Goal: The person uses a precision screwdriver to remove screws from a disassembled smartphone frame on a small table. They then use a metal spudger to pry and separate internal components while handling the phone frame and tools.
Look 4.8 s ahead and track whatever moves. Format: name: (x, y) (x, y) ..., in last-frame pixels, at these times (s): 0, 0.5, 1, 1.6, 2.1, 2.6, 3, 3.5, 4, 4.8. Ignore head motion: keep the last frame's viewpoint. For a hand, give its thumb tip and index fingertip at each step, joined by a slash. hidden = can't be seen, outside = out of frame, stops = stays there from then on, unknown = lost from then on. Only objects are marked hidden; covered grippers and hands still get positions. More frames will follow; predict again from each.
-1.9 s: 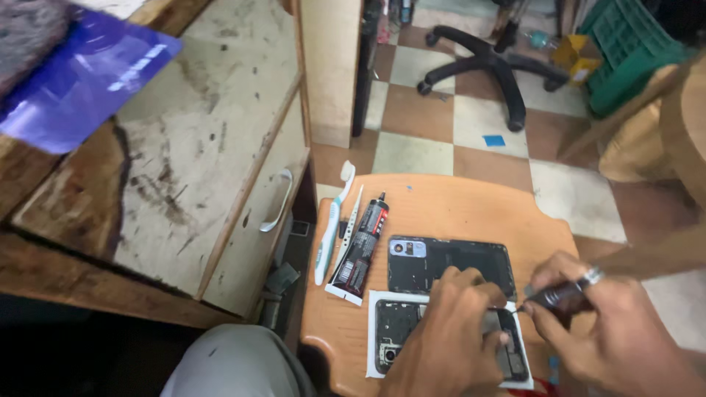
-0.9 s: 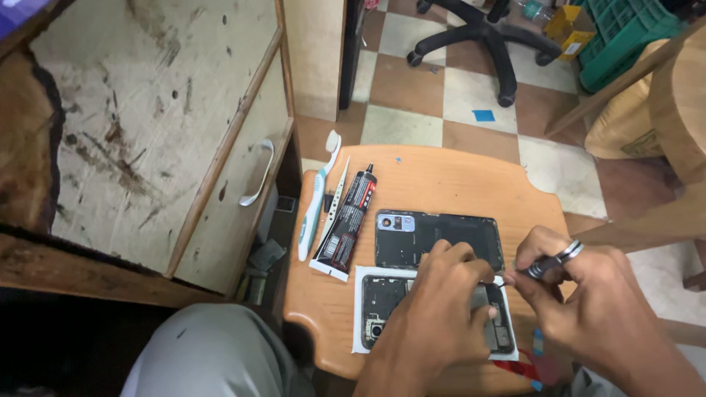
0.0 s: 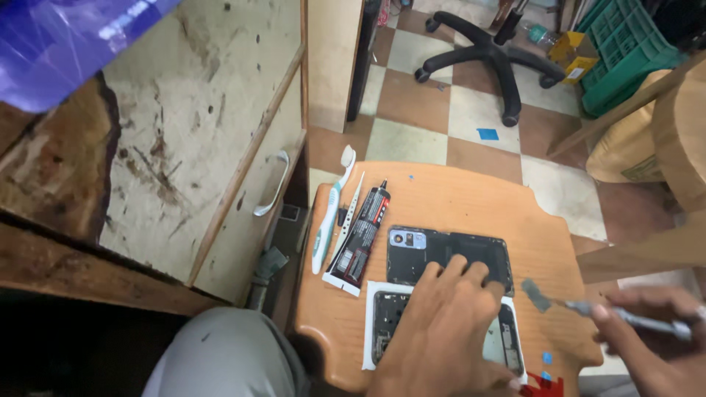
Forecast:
silver precision screwdriver: (623, 316) (614, 337) (628, 336) (661, 346) (653, 353) (587, 292) (554, 280) (554, 279) (567, 276) (563, 282)
disassembled smartphone frame: (446, 334) (443, 340) (531, 336) (536, 342) (536, 340) (497, 331) (485, 327) stops
left hand: (507, 386)/(493, 305) (501, 378)/(486, 283) (566, 341)/(566, 315) (560, 347)/(585, 305) (563, 339)/(579, 295) (522, 322)/(530, 286) (505, 318)/(509, 287) (502, 321)/(502, 282) (506, 323)/(510, 282) (501, 324)/(504, 286)
right hand: (598, 311)/(615, 305) (603, 326)/(610, 323) (636, 332)/(640, 326) (637, 328)/(692, 318) (631, 330)/(689, 317) (563, 288)/(575, 276) (527, 286)/(525, 267) (542, 285)/(531, 259) (524, 272)/(532, 231) (538, 285)/(538, 246)

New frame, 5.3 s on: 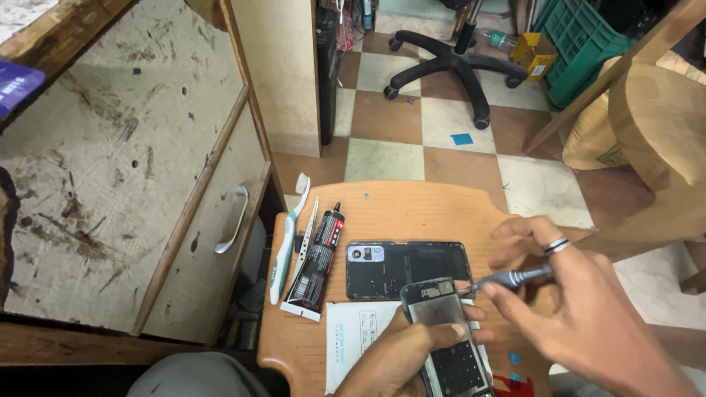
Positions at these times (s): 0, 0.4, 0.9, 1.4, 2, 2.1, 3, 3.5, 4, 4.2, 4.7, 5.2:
silver precision screwdriver: (513, 277) (528, 263) (513, 266) (511, 261) (540, 271) (540, 278) (565, 287) (529, 260) (539, 247) (571, 249) (525, 256) (519, 261)
disassembled smartphone frame: (446, 340) (447, 338) (448, 336) (445, 336) (447, 336) (445, 336) (461, 337) (451, 337) (444, 338) (439, 336) (437, 332) (435, 331)
left hand: (460, 331)/(464, 289) (460, 331)/(453, 280) (461, 331)/(455, 271) (458, 329)/(458, 271) (458, 335)/(471, 274) (457, 338)/(470, 277) (482, 343)/(498, 295) (471, 337)/(491, 285) (453, 340)/(476, 289) (452, 336)/(474, 287) (430, 331)/(471, 283) (427, 337)/(467, 282)
right hand: (488, 286)/(497, 234) (508, 263)/(531, 217) (489, 267)/(507, 219) (495, 264)/(524, 209) (539, 256)/(525, 239) (530, 249)/(520, 263) (496, 290)/(492, 271) (481, 259)/(483, 262) (512, 234)/(501, 232) (554, 223)/(539, 207) (521, 240)/(515, 242) (519, 243)/(535, 236)

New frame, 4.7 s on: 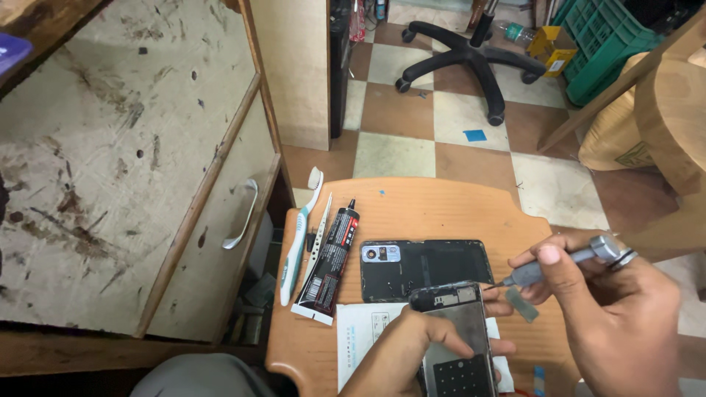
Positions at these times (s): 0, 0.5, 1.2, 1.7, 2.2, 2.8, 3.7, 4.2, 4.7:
silver precision screwdriver: (552, 266) (545, 271) (546, 273) (545, 273) (532, 294) (521, 288) (530, 292) (547, 279) (547, 267)
left hand: (448, 344)/(489, 292) (444, 350)/(485, 290) (456, 302)/(483, 290) (443, 347)/(485, 289) (466, 319)/(483, 291) (458, 314)/(481, 296) (458, 301)/(483, 298) (462, 299)/(481, 292) (447, 337)/(455, 274)
right hand: (548, 249)/(540, 250) (546, 252)/(563, 245) (548, 252)/(556, 248) (543, 258)/(551, 254) (499, 285)/(528, 288) (496, 301)/(525, 270) (513, 305)/(536, 276) (531, 276)/(565, 264) (535, 269)/(568, 253)

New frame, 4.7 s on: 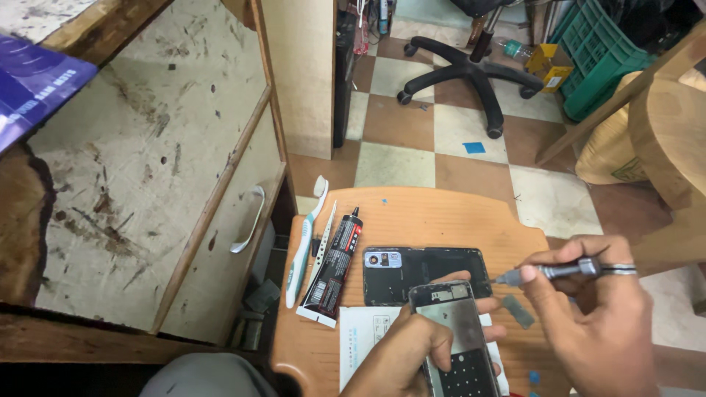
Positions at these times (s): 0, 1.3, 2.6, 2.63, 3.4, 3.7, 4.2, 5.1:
silver precision screwdriver: (546, 272) (505, 302) (502, 306) (501, 307) (499, 314) (495, 314) (480, 313) (532, 337)
disassembled smartphone frame: (455, 342) (456, 346) (442, 347) (442, 347) (445, 350) (445, 352) (440, 352) (464, 363)
left hand: (450, 339)/(457, 278) (449, 360)/(467, 298) (391, 260)/(463, 298) (396, 260)/(463, 298) (423, 275)/(469, 304) (426, 280)/(466, 309) (416, 289)/(455, 316) (464, 318)/(484, 338)
right hand: (534, 275)/(566, 259) (476, 298)/(487, 296) (480, 301)/(523, 306) (479, 302)/(522, 308) (475, 310)/(514, 320) (474, 310)/(518, 323) (454, 326)/(453, 306) (501, 346)/(503, 302)

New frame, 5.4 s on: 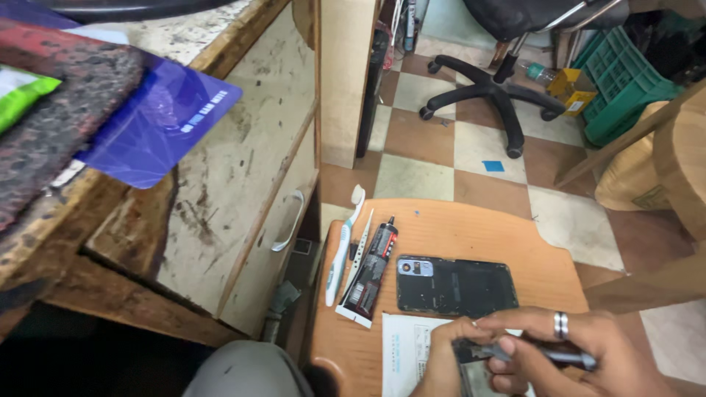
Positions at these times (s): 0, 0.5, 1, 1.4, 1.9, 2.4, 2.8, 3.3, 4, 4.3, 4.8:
silver precision screwdriver: (535, 353) (550, 349) (561, 346) (557, 346) (556, 342) stops
disassembled smartphone frame: (477, 373) (486, 372) (494, 382) stops
left hand: (479, 327)/(502, 329) (489, 330)/(510, 333) (496, 329)/(522, 338) (497, 332)/(512, 354) (495, 328)/(502, 356) (492, 335)/(501, 358) (492, 333)/(508, 355) (493, 333)/(523, 349) (492, 333)/(500, 356) (491, 331)/(509, 358) (491, 335)/(501, 356)
right hand: (511, 349)/(495, 333) (517, 356)/(499, 336) (536, 350)/(519, 322) (531, 349)/(504, 327) (534, 362)/(513, 335) (530, 336)/(515, 320) (530, 342)/(510, 324) (533, 348)/(513, 329) (535, 349)/(514, 330) (534, 346)/(510, 334) (531, 346)/(520, 332)

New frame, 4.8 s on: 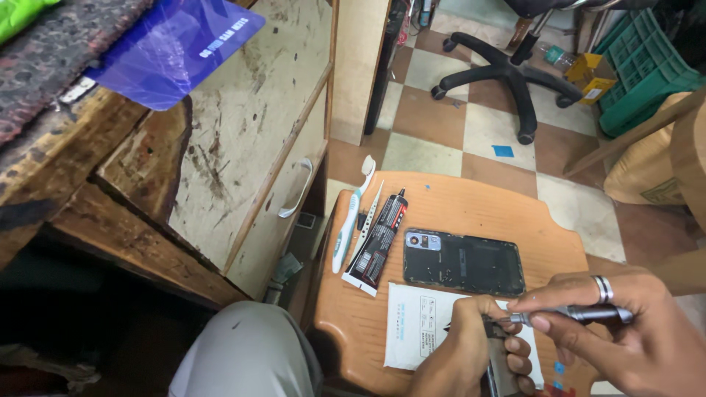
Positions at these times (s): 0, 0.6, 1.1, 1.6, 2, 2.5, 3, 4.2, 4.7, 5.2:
left hand: (497, 310)/(506, 332) (496, 303)/(510, 330) (497, 305)/(506, 333) (498, 304)/(500, 329) (497, 308)/(504, 332) (494, 306)/(503, 331) (499, 308)/(509, 329) (497, 309)/(523, 319) (499, 304)/(508, 331) (497, 302)/(501, 332)
right hand: (539, 322)/(528, 308) (546, 330)/(523, 315) (541, 315)/(521, 299) (541, 318)/(523, 296) (543, 323)/(523, 294) (541, 328)/(523, 296) (534, 346)/(513, 312) (539, 327)/(519, 299) (533, 334)/(514, 297) (539, 337)/(518, 296)

